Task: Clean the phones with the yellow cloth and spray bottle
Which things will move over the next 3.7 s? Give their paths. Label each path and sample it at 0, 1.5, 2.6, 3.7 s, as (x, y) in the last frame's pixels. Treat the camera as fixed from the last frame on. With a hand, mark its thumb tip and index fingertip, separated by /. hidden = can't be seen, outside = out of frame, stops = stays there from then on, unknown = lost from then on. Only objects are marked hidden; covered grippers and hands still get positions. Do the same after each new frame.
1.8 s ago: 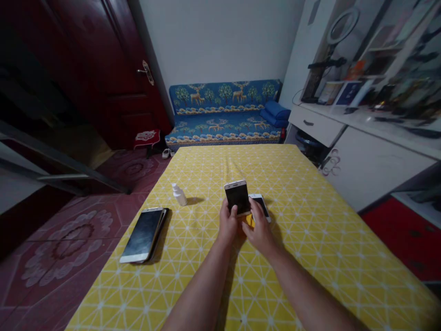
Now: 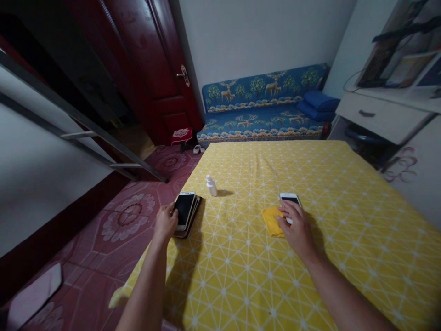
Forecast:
large white smartphone: (183, 211) (182, 224) stops
small white smartphone: (291, 206) (292, 209) (176, 203) (184, 202)
left hand: (175, 208)/(176, 201) (288, 206)/(274, 198) (174, 202)/(174, 201) (194, 210)/(178, 191)
right hand: (280, 214)/(279, 201) (302, 212)/(305, 201) stops

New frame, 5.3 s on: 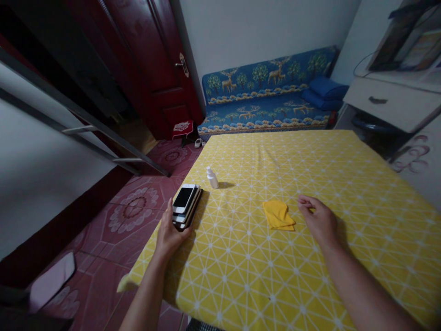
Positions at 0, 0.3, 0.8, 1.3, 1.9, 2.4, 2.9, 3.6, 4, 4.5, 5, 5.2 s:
yellow cloth: (278, 215) (278, 215) (278, 215) (278, 209) (224, 217) (212, 258) (222, 271) (260, 207) (260, 205) (263, 203) (269, 204) (271, 204)
left hand: (190, 224)/(170, 198) (190, 225)/(171, 198) (201, 227)/(187, 207) (219, 211)/(225, 198) (216, 210)/(222, 199) (214, 207)/(218, 198) (214, 205)/(218, 198) (218, 208)/(222, 202) (260, 206)/(255, 195) (256, 207)/(250, 190) (270, 219)/(272, 209) (266, 214)/(264, 204)

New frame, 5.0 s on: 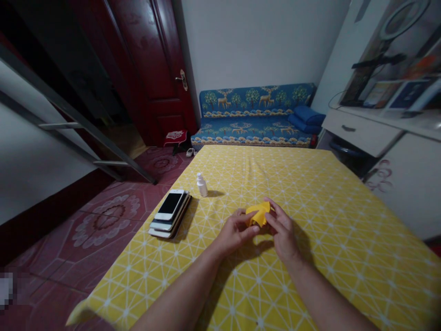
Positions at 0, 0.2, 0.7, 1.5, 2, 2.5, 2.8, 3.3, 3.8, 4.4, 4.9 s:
yellow cloth: (259, 213) (261, 213) (253, 209) (251, 218) (244, 216) (255, 226) (252, 228) (252, 246) (250, 234) (242, 209) (246, 233)
left hand: (260, 229)/(262, 219) (256, 223)/(254, 213) (257, 223)/(257, 213) (233, 207)/(234, 214) (236, 205)/(236, 209) (252, 219)/(248, 221) (253, 221)/(250, 224) (243, 213)/(244, 216) (236, 215)/(240, 210) (223, 213)/(228, 216) (250, 248)/(254, 223)
right hand: (266, 213)/(266, 198) (266, 213)/(269, 199) (255, 220)/(258, 212) (272, 214)/(269, 210) (275, 206)/(269, 202) (249, 226)/(253, 217) (259, 222)/(257, 223) (261, 212)/(261, 218) (263, 221)/(261, 217) (273, 220)/(266, 218) (253, 245)/(247, 222)

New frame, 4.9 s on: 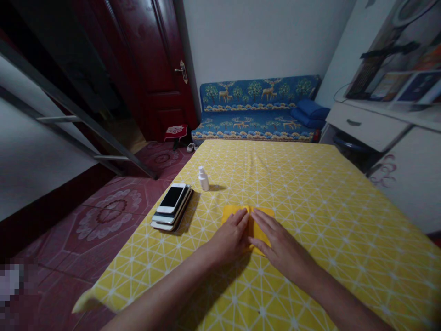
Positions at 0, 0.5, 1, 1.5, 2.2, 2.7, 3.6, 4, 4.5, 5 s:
yellow cloth: (249, 225) (252, 227) (247, 233) (250, 236) (250, 236) (250, 236) (249, 234) (248, 231) (252, 232) (251, 233)
small white spray bottle: (203, 179) (203, 179) (203, 179) (225, 191) (266, 214) (276, 227) (277, 235) (277, 236) (304, 249) (292, 240)
left hand: (252, 240)/(256, 216) (256, 258)/(254, 221) unknown
right hand: (256, 238)/(250, 215) (278, 246)/(264, 238) (267, 243)/(265, 250) (260, 230)/(258, 238) (272, 226)/(270, 207) (281, 218)/(269, 213) (270, 222)/(263, 217) (269, 230)/(271, 205) (291, 248)/(297, 228) (283, 240)/(283, 217)

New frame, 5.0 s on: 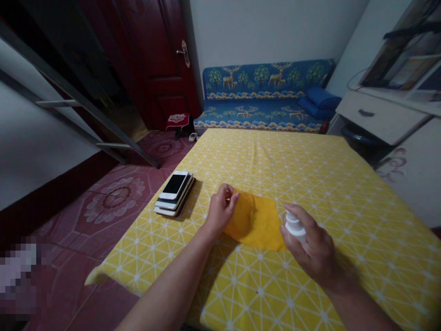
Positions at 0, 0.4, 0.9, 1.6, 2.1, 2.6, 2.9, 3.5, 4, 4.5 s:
yellow cloth: (254, 221) (253, 220) (252, 220) (255, 222) (255, 222) (255, 222) (255, 222) (255, 222) (255, 222) (263, 208)
small white spray bottle: (295, 228) (286, 226) (318, 220) (262, 216) (245, 192) (209, 159) stops
left hand: (239, 193)/(233, 196) (239, 193)/(233, 197) (238, 193)/(232, 196) (267, 225)/(264, 195) (252, 194)/(249, 187) (213, 161)/(210, 161) (215, 162)/(211, 160) (259, 191)/(233, 160) (271, 209)/(245, 174) (252, 193)/(238, 173)
right hand: (285, 228)/(287, 206) (279, 225)/(280, 204) (304, 219)/(314, 199) (262, 218)/(254, 198) (264, 215)/(274, 191) (273, 209)/(278, 190) (271, 209)/(272, 194) (276, 207)/(274, 195) (274, 208)/(279, 200) (285, 191)/(285, 196)

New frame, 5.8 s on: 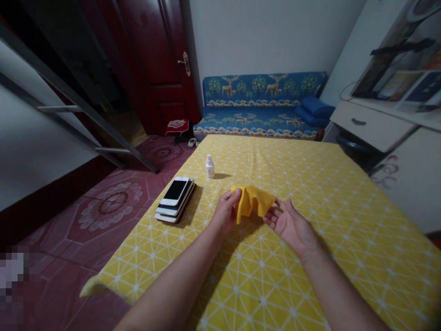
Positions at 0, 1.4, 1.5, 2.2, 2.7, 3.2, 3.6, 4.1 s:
yellow cloth: (252, 201) (272, 205) (272, 209) (265, 213) (265, 210) (267, 206) (269, 206) (266, 215)
left hand: (242, 189)/(247, 194) (252, 198)/(245, 201) (253, 199)/(245, 201) (248, 193)/(243, 196) (243, 192)/(246, 195) (247, 197)/(247, 190) (253, 203)/(242, 182) (249, 197)/(249, 199)
right hand: (284, 198)/(273, 197) (283, 206)/(284, 205) (283, 206)/(284, 205) (278, 204)/(274, 205) (281, 203)/(281, 194) (285, 202)/(278, 197) (289, 202)/(280, 196) (282, 203)/(271, 204)

